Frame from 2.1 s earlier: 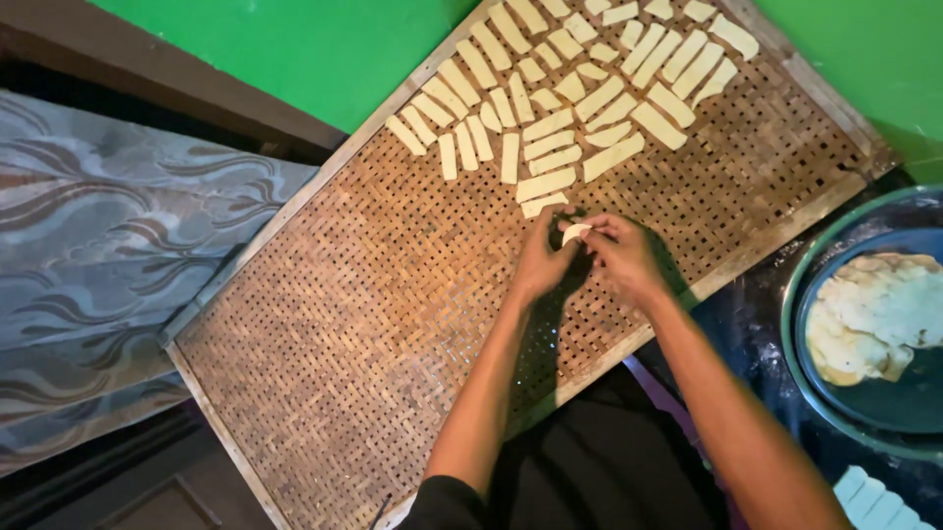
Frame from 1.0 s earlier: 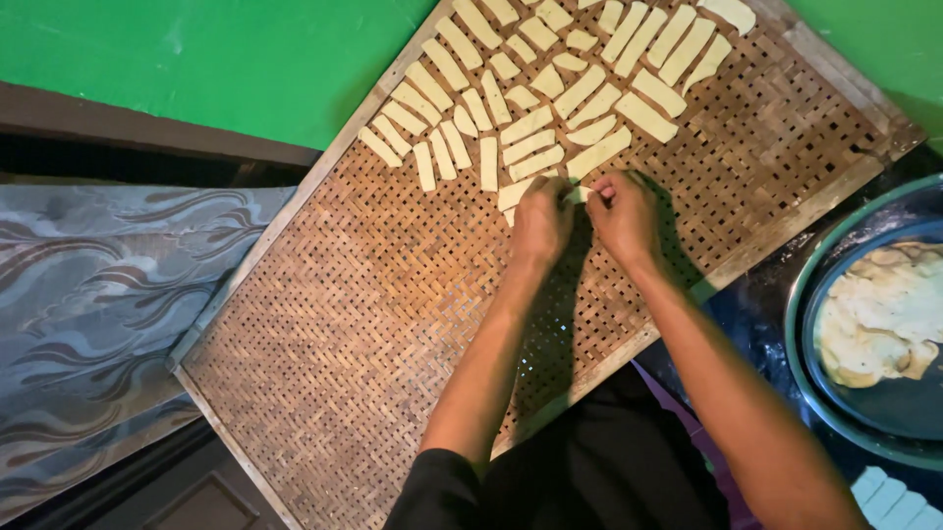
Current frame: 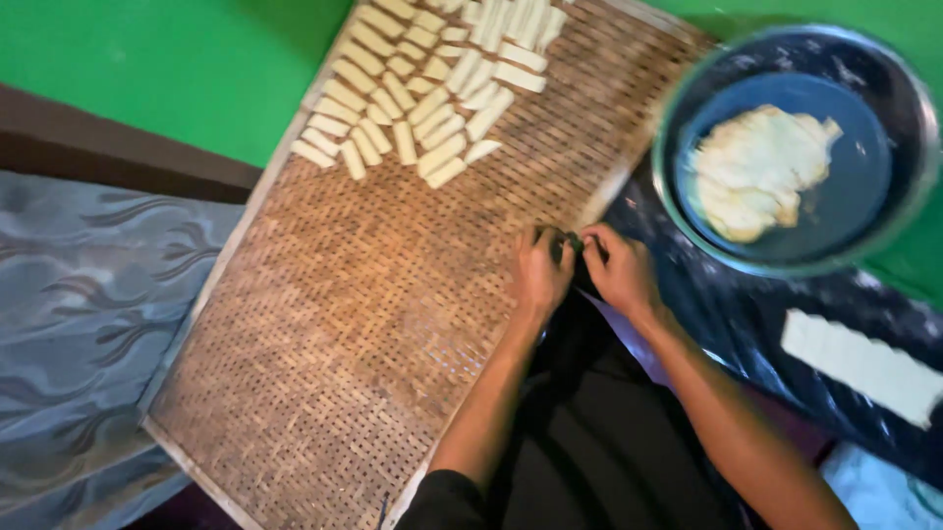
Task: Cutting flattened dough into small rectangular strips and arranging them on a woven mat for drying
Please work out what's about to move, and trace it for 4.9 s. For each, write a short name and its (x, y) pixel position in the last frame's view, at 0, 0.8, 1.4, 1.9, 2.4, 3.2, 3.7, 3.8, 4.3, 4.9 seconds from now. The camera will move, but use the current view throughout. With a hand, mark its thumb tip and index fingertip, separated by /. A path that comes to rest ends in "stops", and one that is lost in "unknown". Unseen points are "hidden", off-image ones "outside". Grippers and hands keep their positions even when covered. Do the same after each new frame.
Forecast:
rectangular dough strip: (793, 333) (793, 333) (793, 333) (778, 318) (720, 310) (632, 273) (533, 224) hidden hidden hidden
rectangular dough strip: (812, 340) (812, 340) (812, 340) (812, 340) (803, 323) (643, 248) (520, 181) (508, 167) (499, 128) (491, 124)
left hand: (571, 246)/(561, 239) (773, 382)/(770, 370) (811, 394)/(813, 376) (825, 341)/(831, 328) (750, 319)/(749, 308) (634, 255)/(635, 241) (519, 196)/(510, 190) (504, 186)/(497, 182) (483, 148)/(482, 147) (481, 142)/(479, 141)
right hand: (589, 245)/(580, 238) (837, 337)/(839, 316) (851, 359)/(860, 356) (876, 340)/(873, 327) (815, 313)/(821, 310) (659, 251)/(661, 242) (536, 173)/(535, 163) (524, 155)/(525, 147) (517, 116)/(518, 111) (506, 115)/(508, 110)

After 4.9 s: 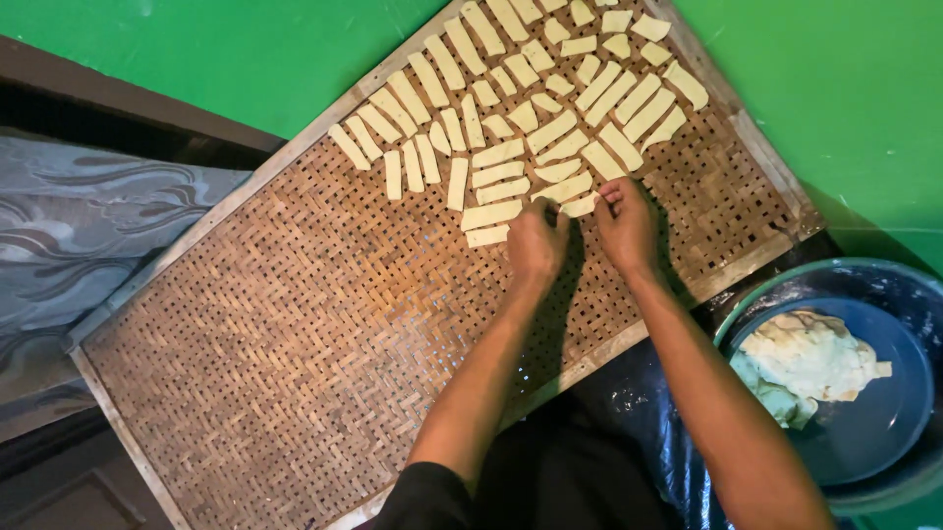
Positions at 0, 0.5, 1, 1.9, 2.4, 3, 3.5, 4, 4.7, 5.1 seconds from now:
rectangular dough strip: hidden hidden (562, 265) (589, 226) (587, 222) (588, 221) (604, 198) stops
left hand: (560, 219)/(557, 216) (560, 230)/(556, 221) (554, 274)/(569, 249) (578, 243)/(574, 230) (569, 234)/(567, 225) (569, 249)/(561, 226) (581, 284)/(575, 238) (681, 404)/(681, 383) outside outside
right hand: (598, 202)/(602, 198) (603, 209)/(604, 208) (567, 277)/(565, 271) (614, 222)/(615, 217) (608, 219)/(609, 215) (616, 218)/(617, 214) (652, 305)/(646, 283) (707, 459)/(702, 446) outside outside

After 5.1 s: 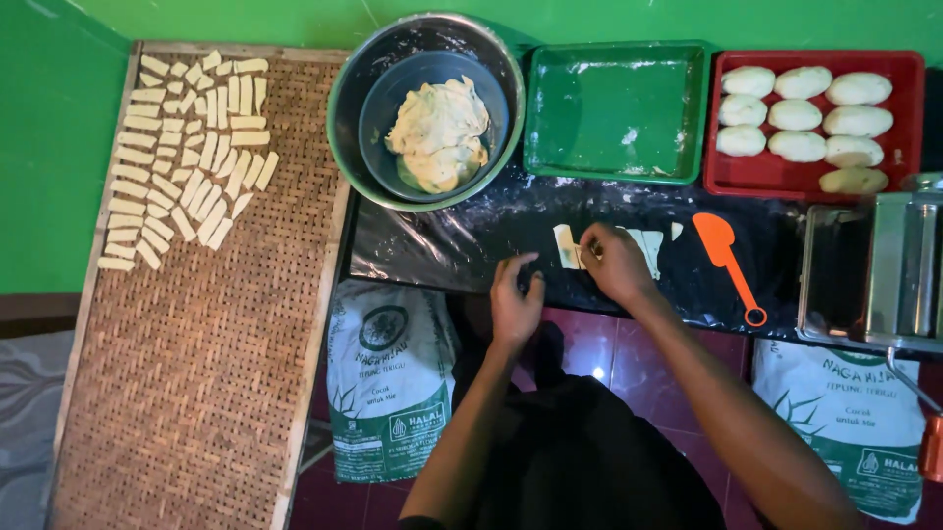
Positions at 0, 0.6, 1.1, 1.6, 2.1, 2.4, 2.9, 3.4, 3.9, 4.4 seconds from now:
rectangular dough strip: (566, 246) (534, 259) (521, 265) (476, 258) (337, 287) hidden hidden hidden hidden hidden
rectangular dough strip: (581, 256) (581, 256) (563, 249) (425, 230) (294, 265) (267, 264) (265, 201) (279, 106) (281, 97) (255, 93)
left hand: (538, 279)/(538, 257) (529, 258)/(534, 251) (516, 248)/(520, 254) (459, 249)/(470, 254) (307, 277)/(314, 269) (285, 275)/(290, 273) (260, 217)/(265, 220) (258, 110)/(262, 113) (253, 92)/(259, 100) (241, 104)/(245, 103)
right hand: (584, 253)/(585, 248) (565, 240)/(561, 223) (562, 243)/(564, 238) (433, 228)/(431, 218) (280, 258)/(276, 249) (250, 258)/(248, 249) (270, 186)/(269, 181) (300, 107)/(298, 103) (301, 106)/(301, 104) (268, 97)/(268, 89)

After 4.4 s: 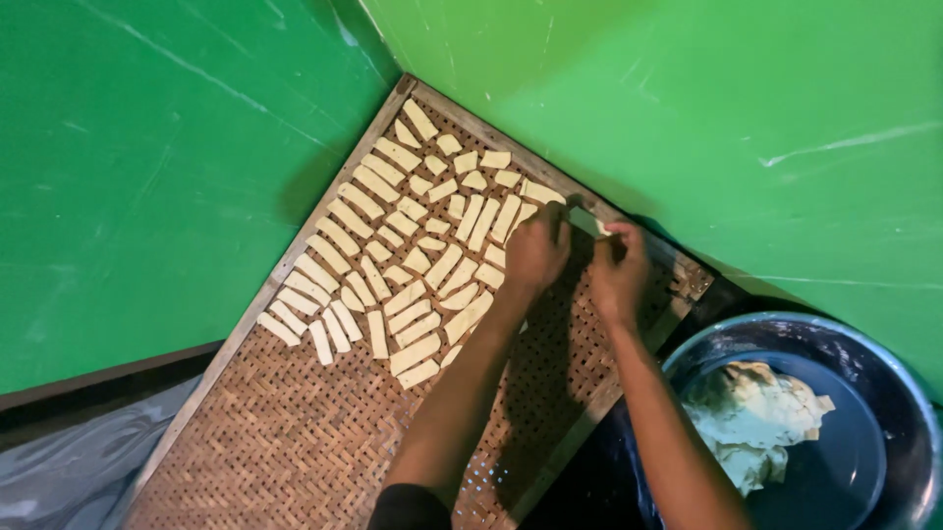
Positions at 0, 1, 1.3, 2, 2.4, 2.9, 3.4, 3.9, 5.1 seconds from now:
left hand: (564, 229)/(560, 218) (559, 226)/(562, 216) (560, 230)/(562, 220) (558, 249)/(552, 239) (561, 384)/(557, 369) (609, 494)/(614, 485) outside outside outside
right hand: (602, 238)/(606, 226) (603, 252)/(608, 247) (604, 252)/(610, 249) (623, 259)/(621, 252) (599, 360)/(595, 344) (652, 505)/(646, 499) outside outside outside

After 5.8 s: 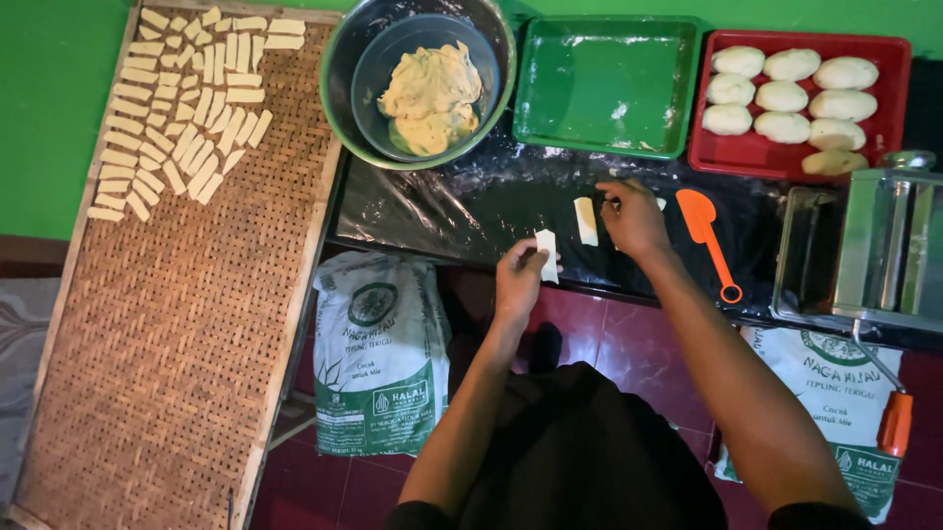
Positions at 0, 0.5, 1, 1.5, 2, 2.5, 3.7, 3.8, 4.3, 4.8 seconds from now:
rectangular dough strip: (547, 255) (531, 263) (528, 265) (462, 238) (364, 240) hidden hidden hidden hidden (299, 132)
rectangular dough strip: (586, 221) (583, 220) (550, 206) (420, 187) (325, 202) (274, 147) (291, 85) stops
left hand: (544, 252)/(550, 243) (529, 260)/(531, 250) (511, 235)/(529, 244) (426, 210)/(436, 199) (322, 224)/(326, 220) (258, 161)/(260, 158) (265, 82)/(270, 86) (265, 83)/(270, 86) (275, 96)/(273, 94) (268, 120)/(268, 107)
right hand: (607, 206)/(599, 192) (585, 203)/(589, 201) (559, 196)/(559, 190) (416, 174)/(416, 164) (322, 194)/(324, 185) (288, 145)/(291, 143) (310, 90)/(314, 87) (313, 91)/(315, 88) (313, 92)/(315, 92) (296, 131)/(303, 131)

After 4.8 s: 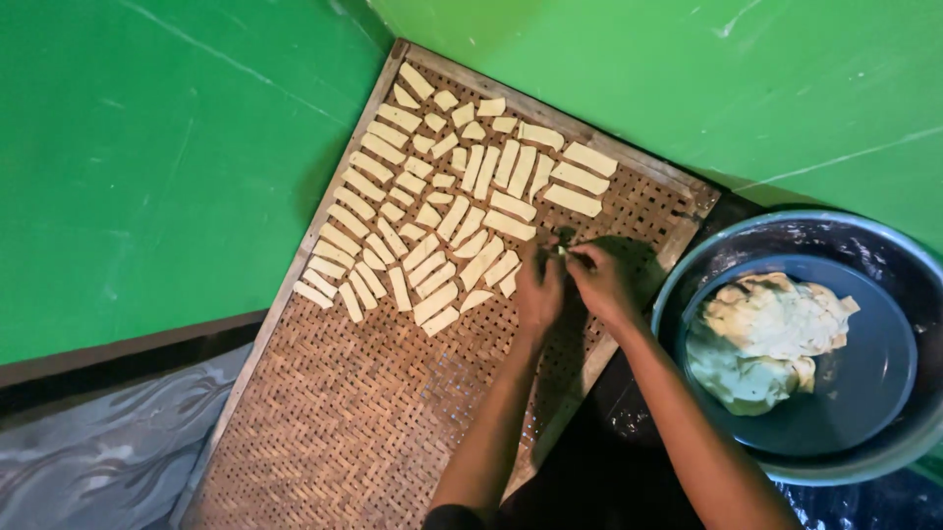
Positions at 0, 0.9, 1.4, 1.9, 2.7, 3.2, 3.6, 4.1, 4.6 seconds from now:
rectangular dough strip: (561, 252) (570, 245) (574, 226) (571, 225) (569, 226) (568, 222) (580, 212) stops
left hand: (555, 260)/(556, 239) (551, 260)/(551, 243) (548, 218)/(550, 205) (546, 219)/(544, 206) (545, 224)/(547, 215) (541, 233)/(539, 219) (542, 235)/(541, 220) (550, 325)/(543, 316) (665, 441)/(672, 436)
right hand: (566, 261)/(568, 253) (597, 246)/(599, 239) (596, 239)/(597, 233) (591, 241)/(594, 237) (593, 244)/(595, 238) (590, 243)/(591, 232) (587, 247)/(595, 232) (575, 350)/(571, 336) (723, 466)/(713, 451)

